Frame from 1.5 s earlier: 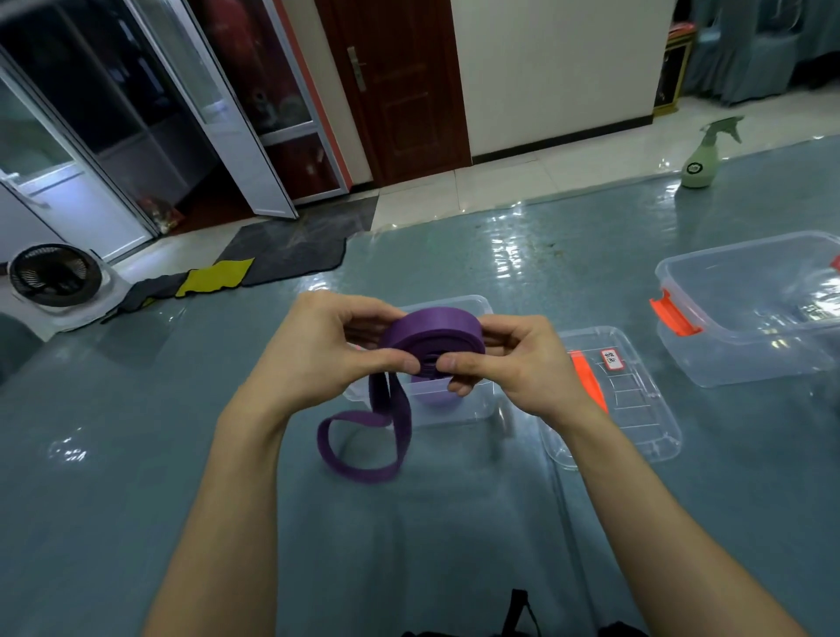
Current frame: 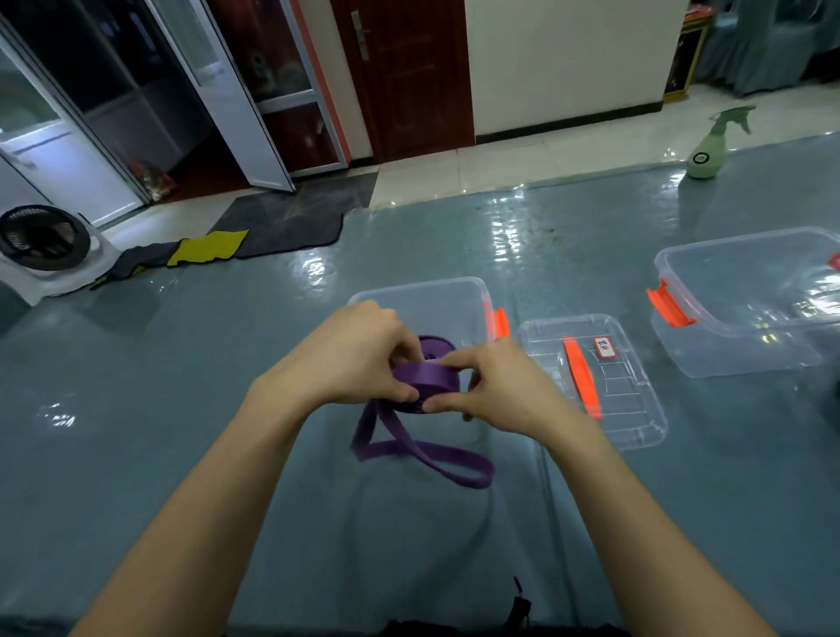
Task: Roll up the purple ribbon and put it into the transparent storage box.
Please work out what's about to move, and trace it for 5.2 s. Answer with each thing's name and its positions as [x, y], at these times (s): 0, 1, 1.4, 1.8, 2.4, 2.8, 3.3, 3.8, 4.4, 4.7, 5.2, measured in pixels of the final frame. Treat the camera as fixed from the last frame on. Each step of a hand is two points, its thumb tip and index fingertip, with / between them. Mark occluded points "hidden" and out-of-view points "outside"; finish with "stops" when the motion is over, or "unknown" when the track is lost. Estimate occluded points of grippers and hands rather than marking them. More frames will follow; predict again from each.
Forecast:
purple ribbon: [425, 385] [320, 330] [228, 165] [219, 210] [235, 214] [241, 240] [245, 238] [311, 235] [284, 257] [286, 254] [285, 297]
left hand: [418, 391]/[422, 368] [315, 342]/[316, 310] [212, 203]/[216, 165] [197, 221]/[204, 196] [211, 229]/[226, 198] [229, 250]/[234, 228] [227, 235]/[240, 213] [260, 341]/[259, 318] [241, 293]/[253, 262] [265, 266]/[270, 242] [276, 295]/[281, 270]
right hand: [421, 410]/[426, 371] [311, 348]/[337, 327] [238, 165]/[230, 130] [219, 232]/[241, 176] [231, 231]/[253, 218] [239, 247]/[265, 237] [273, 271]/[240, 182] [295, 267]/[306, 187] [303, 281]/[283, 207] [306, 282]/[277, 200] [281, 308]/[306, 296]

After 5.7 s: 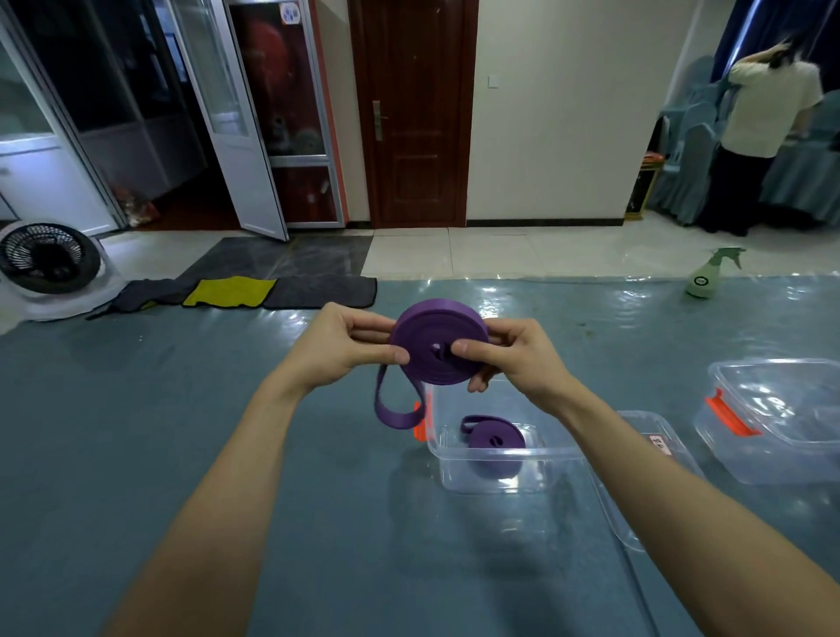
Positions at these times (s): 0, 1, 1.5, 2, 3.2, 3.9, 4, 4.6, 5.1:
purple ribbon: [438, 341] [454, 359] [491, 345] [515, 356] [491, 441] [500, 437] [503, 433] [494, 434] [494, 434]
transparent lid with orange handle: [648, 460] [648, 460] [648, 460] [648, 460] [648, 460] [648, 460] [648, 460] [693, 509] [570, 384]
left hand: [404, 360]/[407, 332] [419, 335]/[398, 322] [448, 335]/[449, 319] [479, 349]/[476, 341] [480, 440]/[472, 425] [478, 427]/[473, 419] [496, 421]/[483, 419] [531, 431]/[518, 444] [508, 373]/[494, 366]
right hand: [456, 348]/[453, 338] [467, 369]/[467, 358] [505, 351]/[499, 349] [530, 361]/[523, 361] [503, 466]/[519, 417] [604, 412]/[596, 408] [628, 451]/[629, 450] [678, 506]/[705, 528] [648, 393]/[671, 387]

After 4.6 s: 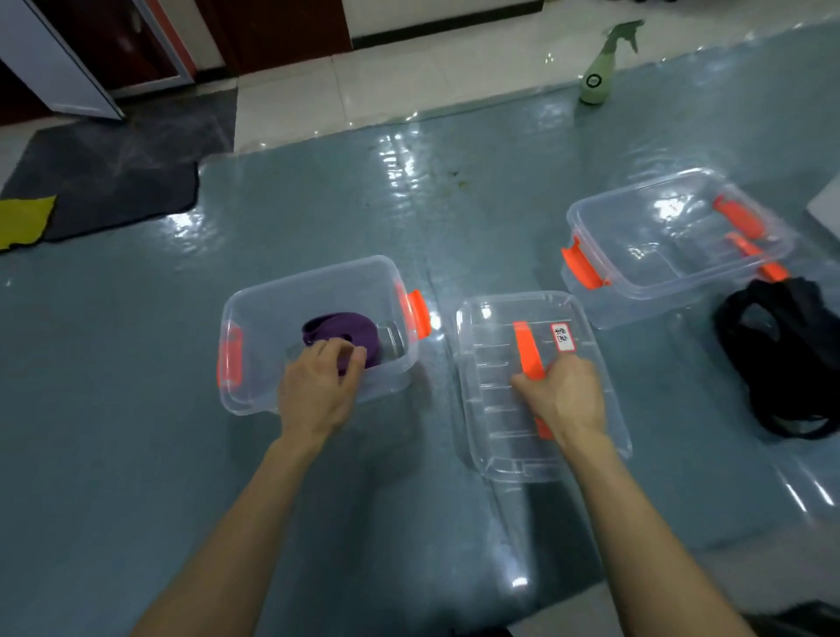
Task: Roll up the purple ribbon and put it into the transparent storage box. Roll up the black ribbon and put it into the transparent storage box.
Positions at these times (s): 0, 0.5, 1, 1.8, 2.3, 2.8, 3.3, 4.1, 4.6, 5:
transparent lid with orange handle: [535, 384] [385, 282] [319, 323] [319, 328] [322, 321] stops
narrow black ribbon: hidden hidden hidden hidden hidden outside [818, 367] outside outside outside
wide black ribbon: [784, 352] [784, 352] [784, 352] [784, 352] [784, 352] [784, 352] [775, 326] outside outside outside
left hand: [356, 347]/[351, 361] [298, 291]/[290, 280] [238, 361]/[246, 362] [245, 366]/[235, 360] [259, 362]/[226, 346] [654, 414]/[644, 366] [689, 445]/[656, 383] [725, 374]/[696, 343] outside outside
right hand: [522, 383]/[545, 402] [468, 280]/[502, 261] [404, 301]/[403, 287] [406, 305]/[403, 290] [430, 325]/[436, 319] [754, 375]/[760, 384] [797, 344]/[822, 341] outside outside outside

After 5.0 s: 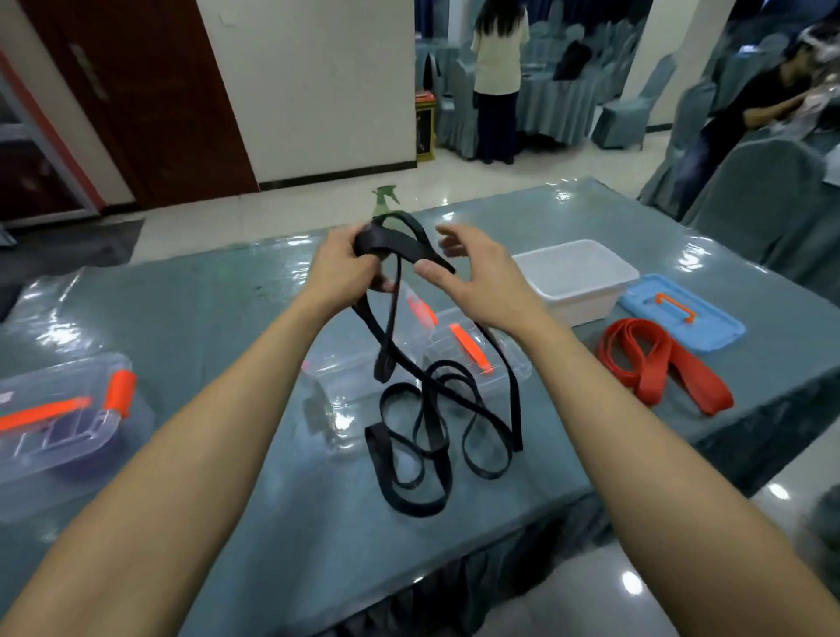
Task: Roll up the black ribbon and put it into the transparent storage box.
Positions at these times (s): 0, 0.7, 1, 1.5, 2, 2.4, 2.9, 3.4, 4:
narrow black ribbon: [391, 269] [189, 463] [294, 484] [314, 481] [304, 515] [298, 509] [314, 505] [270, 523] [270, 525]
wide black ribbon: [427, 440] [437, 429] [440, 420] [452, 413] stops
left hand: [373, 262]/[387, 256] [200, 418]/[172, 439] [312, 517]/[278, 501] [340, 523]/[308, 479] [253, 617]/[230, 592] [160, 586]/[155, 565] [284, 502]/[274, 477] [185, 541]/[184, 535] [232, 522]/[227, 499]
right hand: [418, 266]/[440, 229] [362, 509]/[382, 445] [409, 465]/[402, 447] [459, 414]/[467, 405] [369, 521]/[364, 467] [373, 525]/[376, 475] [409, 527]/[398, 528] [319, 467]/[316, 459] [280, 516]/[277, 522]

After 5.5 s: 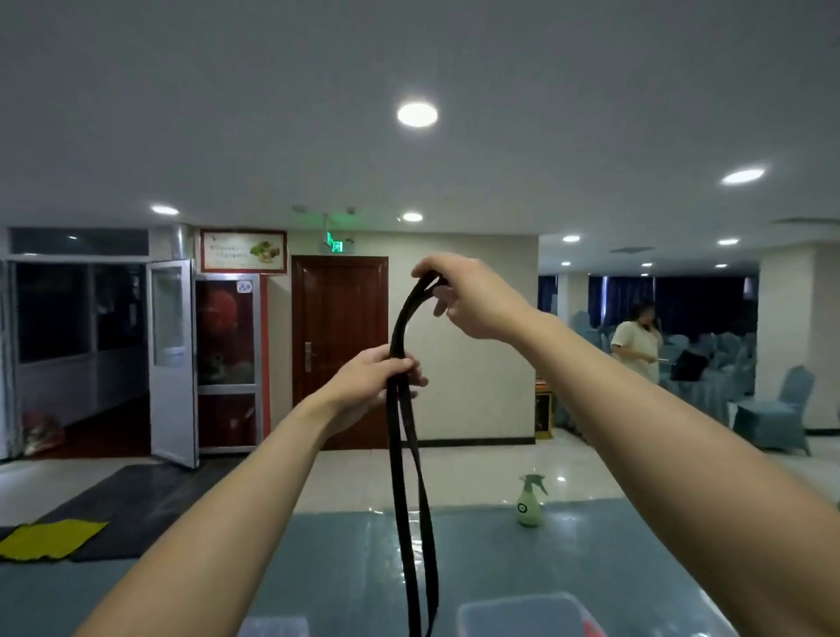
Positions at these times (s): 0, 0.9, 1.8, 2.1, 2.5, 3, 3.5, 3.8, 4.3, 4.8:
narrow black ribbon: [399, 374] [440, 381] [543, 509] [568, 552] [583, 627] [568, 605] [552, 580] [542, 626] [596, 612] [594, 608]
left hand: [410, 361]/[420, 368] [438, 384]/[446, 364] [534, 507]/[532, 504] [561, 549]/[556, 544] [564, 626]/[564, 623] [554, 601]/[559, 591] [544, 594]/[540, 561] outside/[540, 593] [591, 623]/[581, 595] [592, 611]/[582, 605]
right hand: [449, 292]/[420, 276] [469, 327]/[467, 324] [563, 511]/[547, 512] [574, 579]/[579, 568] outside/[605, 636] [575, 622]/[573, 612] [559, 597]/[559, 588] outside/[552, 611] [606, 619]/[601, 608] [617, 618]/[595, 616]

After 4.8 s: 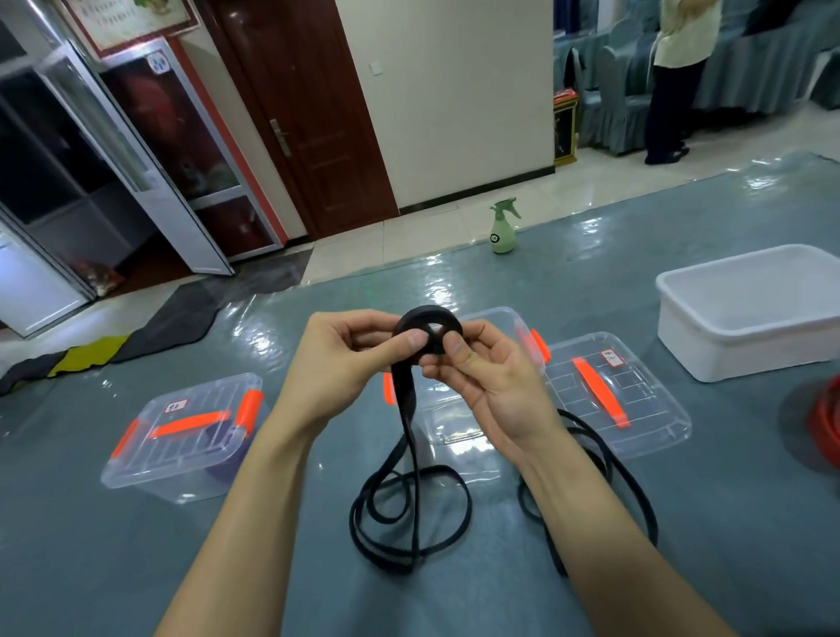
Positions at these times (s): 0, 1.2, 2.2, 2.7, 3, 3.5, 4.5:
narrow black ribbon: [428, 331] [426, 364] [422, 412] [436, 353] [418, 396] [420, 337] [413, 374]
left hand: [421, 335]/[419, 330] [418, 377]/[418, 361] [427, 419]/[416, 408] [421, 373]/[420, 351] [416, 399]/[412, 383] [404, 352]/[399, 326] [387, 386]/[386, 366]
right hand: [443, 338]/[440, 338] [421, 375]/[431, 336] [414, 421]/[418, 402] [451, 346]/[442, 347] [411, 404]/[419, 389] [432, 339]/[430, 338] [422, 380]/[415, 369]

